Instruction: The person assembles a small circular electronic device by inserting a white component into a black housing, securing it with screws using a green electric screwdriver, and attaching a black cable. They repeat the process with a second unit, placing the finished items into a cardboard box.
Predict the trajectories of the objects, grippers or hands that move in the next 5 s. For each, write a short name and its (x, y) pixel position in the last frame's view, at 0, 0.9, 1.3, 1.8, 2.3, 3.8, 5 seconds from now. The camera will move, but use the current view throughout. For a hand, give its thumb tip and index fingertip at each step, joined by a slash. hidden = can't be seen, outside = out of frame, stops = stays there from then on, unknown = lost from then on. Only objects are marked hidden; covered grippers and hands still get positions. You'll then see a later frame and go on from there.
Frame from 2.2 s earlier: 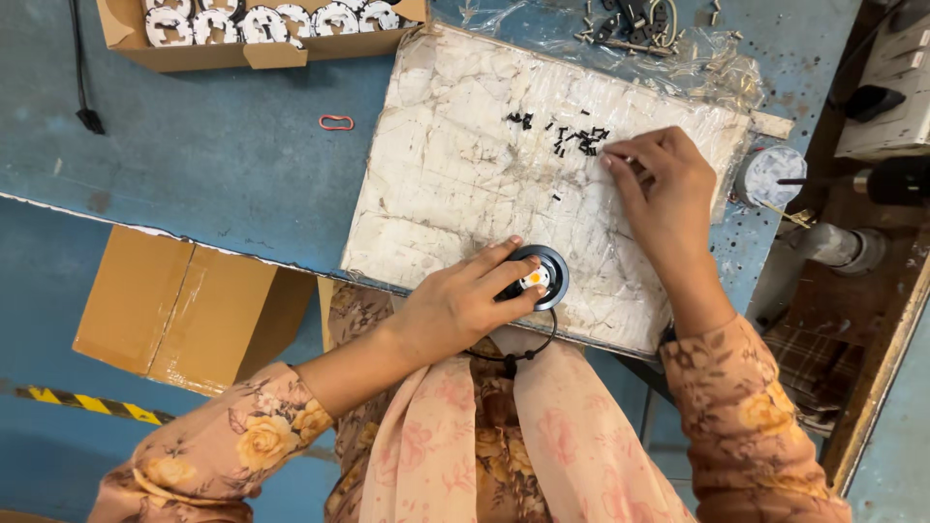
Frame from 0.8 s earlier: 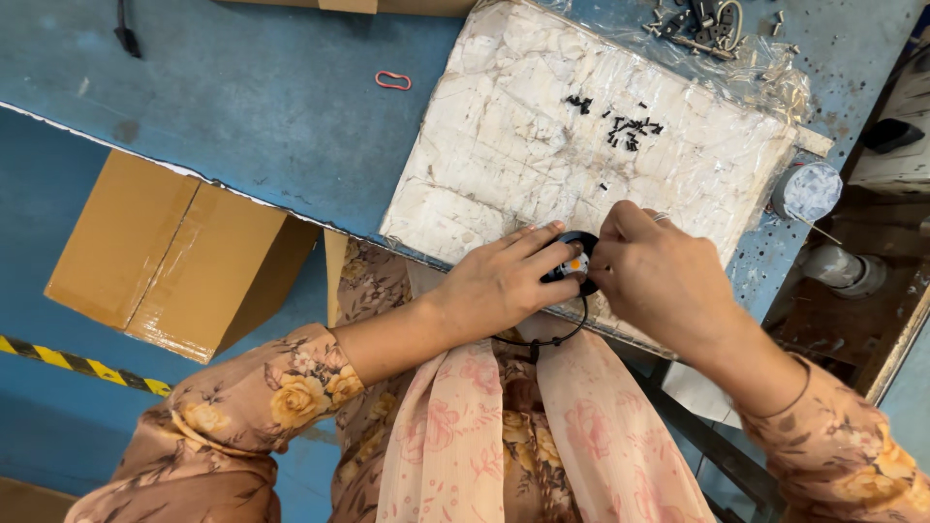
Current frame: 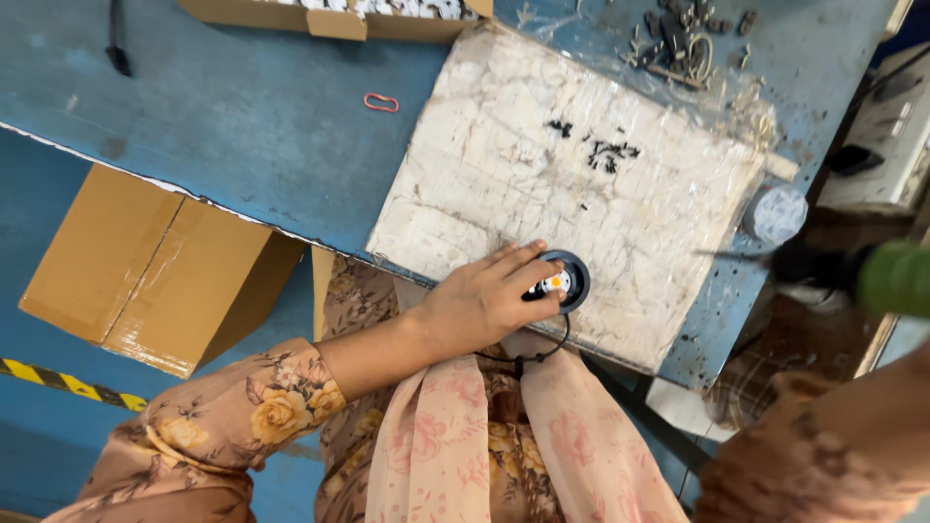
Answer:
green electric screwdriver: (894, 279) (766, 345) (767, 340) (739, 320) (714, 276) (835, 366) (857, 401)
left hand: (533, 310)/(548, 300) (526, 303)/(551, 295) (526, 300)/(551, 292) (526, 305)/(554, 291) (530, 303)/(555, 292) (542, 328)/(556, 240) (568, 207)/(565, 196)
right hand: (922, 475)/(873, 388) (923, 462)/(824, 364) (923, 452)/(828, 356) (860, 419)/(774, 310) (855, 338)/(780, 235) (885, 440)/(863, 388) outside

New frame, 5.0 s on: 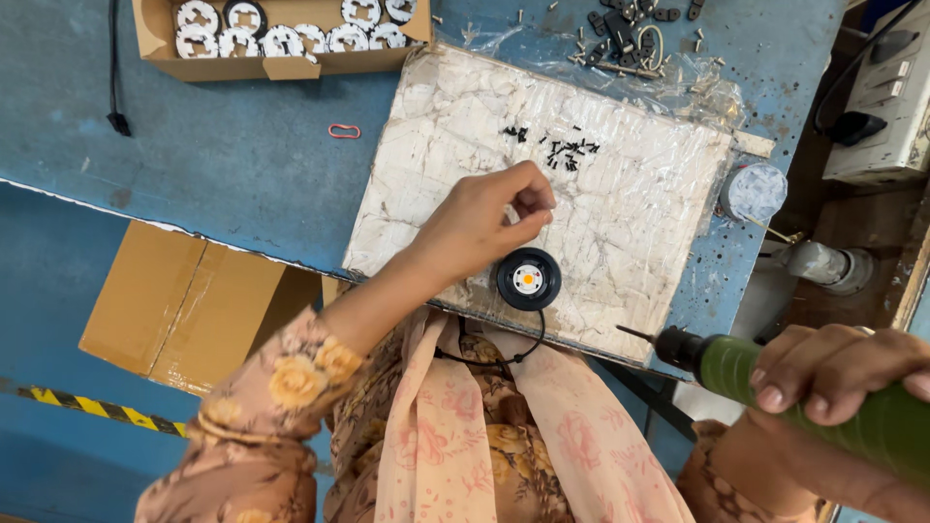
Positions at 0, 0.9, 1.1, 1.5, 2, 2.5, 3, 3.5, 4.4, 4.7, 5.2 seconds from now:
green electric screwdriver: (814, 397) (782, 380) (778, 377) (743, 337) (731, 292) (730, 285) (724, 289) (711, 281) (754, 317) (751, 319) (741, 318)
small black screw: (551, 212) (550, 294) (550, 294) (544, 277) (539, 272) (541, 268) hidden hidden (540, 278) stops
left hand: (540, 221)/(537, 210) (543, 298)/(550, 281) (545, 300)/(550, 284) (543, 281)/(545, 244) (538, 271)/(549, 226) (536, 296)/(532, 263) (514, 308)/(531, 296) (521, 312)/(538, 298) (536, 289)/(534, 279) stops
right hand: (922, 496)/(905, 383) (875, 455)/(847, 434) (879, 450)/(850, 433) (882, 462)/(807, 369) (880, 418)/(796, 251) (872, 397)/(785, 246) (870, 392)/(781, 244) (858, 372)/(768, 231) (906, 424)/(826, 350) (856, 409)/(826, 350) (875, 430)/(813, 336)

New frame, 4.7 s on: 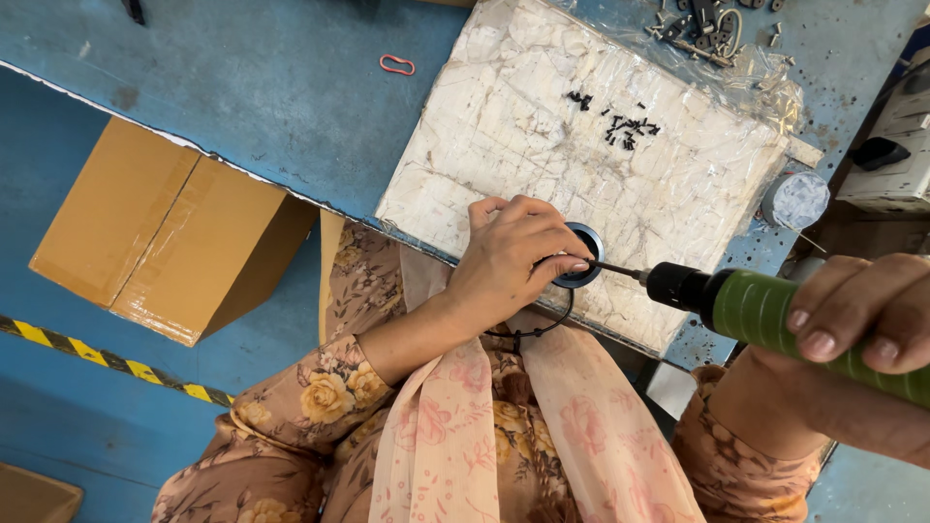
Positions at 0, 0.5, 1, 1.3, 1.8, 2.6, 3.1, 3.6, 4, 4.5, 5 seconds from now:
green electric screwdriver: (814, 325) (811, 322) (801, 300) (799, 294) (777, 276) (889, 349) (895, 353) (880, 356) (872, 350) (851, 347) (842, 345)
left hand: (581, 269)/(582, 262) (583, 267)/(585, 258) (568, 243)/(584, 244) (568, 247)/(582, 244) (551, 290)/(570, 283) (568, 160)/(572, 143) (593, 139)/(599, 140) (586, 127)/(593, 124) (582, 126)/(587, 127) (590, 251)/(599, 228) (592, 261)/(606, 225)
right hand: (920, 423)/(890, 364) outside/(890, 348) outside/(888, 269) outside/(877, 259) (926, 388)/(811, 230) outside outside outside outside outside/(909, 379) outside/(919, 374)

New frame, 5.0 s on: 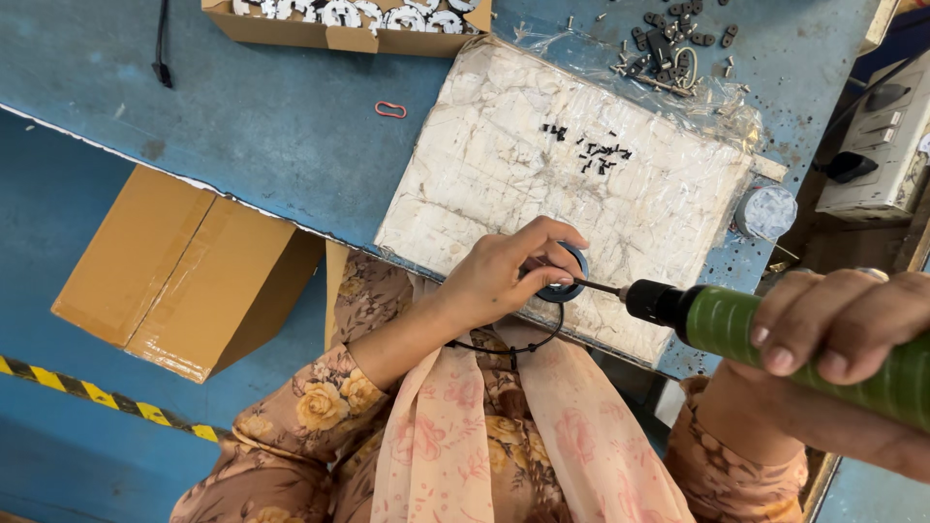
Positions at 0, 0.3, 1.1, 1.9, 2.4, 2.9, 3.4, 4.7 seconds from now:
green electric screwdriver: (806, 340) (767, 304) (738, 274) (719, 222) (752, 247) (794, 283) (776, 252) (768, 283)
small black screw: (575, 279) (554, 266) (536, 266) hidden hidden hidden hidden hidden
left hand: (569, 275)/(578, 240) (549, 268)/(562, 217) (542, 284)/(548, 223) (555, 317)/(583, 247) (557, 323)/(589, 243) (563, 316)/(593, 245) (564, 313)/(594, 245) (569, 311)/(590, 242)
right hand: outside/(878, 362) outside/(824, 274) (869, 372)/(738, 231) (812, 290)/(686, 185) (891, 317)/(734, 215) outside/(816, 242) (896, 331)/(808, 210) (892, 388)/(795, 255)

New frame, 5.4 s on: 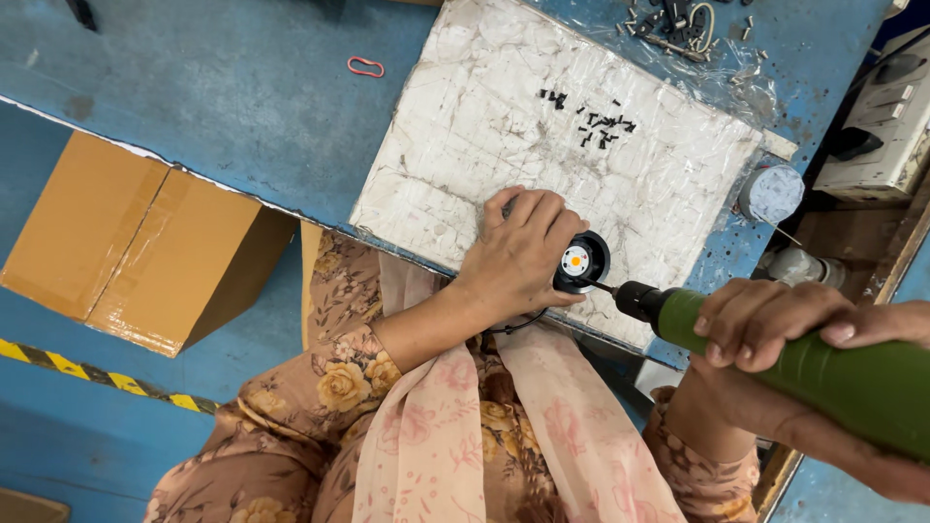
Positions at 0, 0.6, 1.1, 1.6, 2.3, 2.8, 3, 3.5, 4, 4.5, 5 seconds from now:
round black LED housing with cable: (578, 261) (578, 260) (573, 262) (576, 268) (576, 265) (575, 266) (573, 262) (576, 268) (573, 268) (548, 178) (544, 232)
green electric screwdriver: (792, 359) (756, 313) (801, 353) (865, 370) (817, 270) (807, 238) (800, 207) (774, 247) (924, 335) outside outside
left hand: (575, 301)/(580, 227) (577, 293)/(582, 226) (576, 299)/(579, 228) (571, 311)/(592, 236) (572, 310)/(592, 232) (572, 311)/(589, 234) (568, 312)/(584, 231) (575, 288)/(590, 232) (570, 296)/(604, 228) (572, 213)/(539, 134) (542, 273)/(566, 213)
right hand: (925, 509)/(823, 323) (846, 446)/(805, 323) (925, 478)/(829, 328) outside/(902, 336) (927, 379)/(787, 214) outside/(766, 209) (887, 254)/(757, 164) (823, 296)/(734, 185) outside/(907, 224) (656, 272)/(678, 234) (653, 238)/(646, 225)

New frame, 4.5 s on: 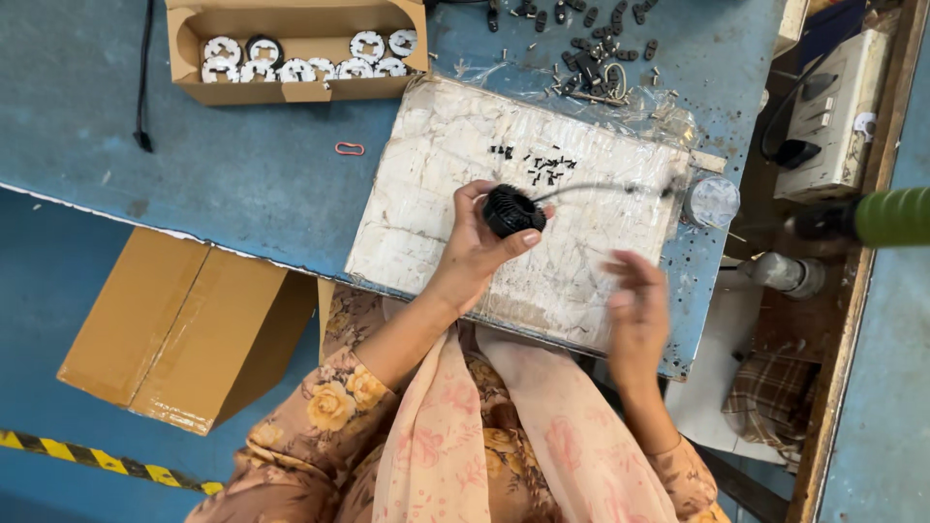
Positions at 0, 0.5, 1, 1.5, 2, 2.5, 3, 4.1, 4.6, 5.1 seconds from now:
round black LED housing with cable: (513, 212) (518, 258) (516, 253) (511, 252) (514, 250) (517, 246) (515, 252) (515, 256) (517, 253) (519, 242)
left hand: (536, 238)/(501, 178) (523, 294)/(533, 239) (562, 265)/(566, 245) (547, 257)/(547, 240) (526, 263)/(528, 254) (513, 283)/(511, 249) (508, 288)/(511, 257) (503, 289)/(509, 264) (510, 282)/(513, 257) (507, 309)/(529, 284)
right hand: (623, 282)/(641, 249) (612, 252)/(605, 241) (580, 281)/(584, 252) (570, 252)/(569, 226) (576, 236)/(577, 209) (520, 269)/(519, 224) (530, 281)/(527, 251) (516, 288)/(530, 259) (512, 281)/(522, 253) (567, 292)/(585, 271)

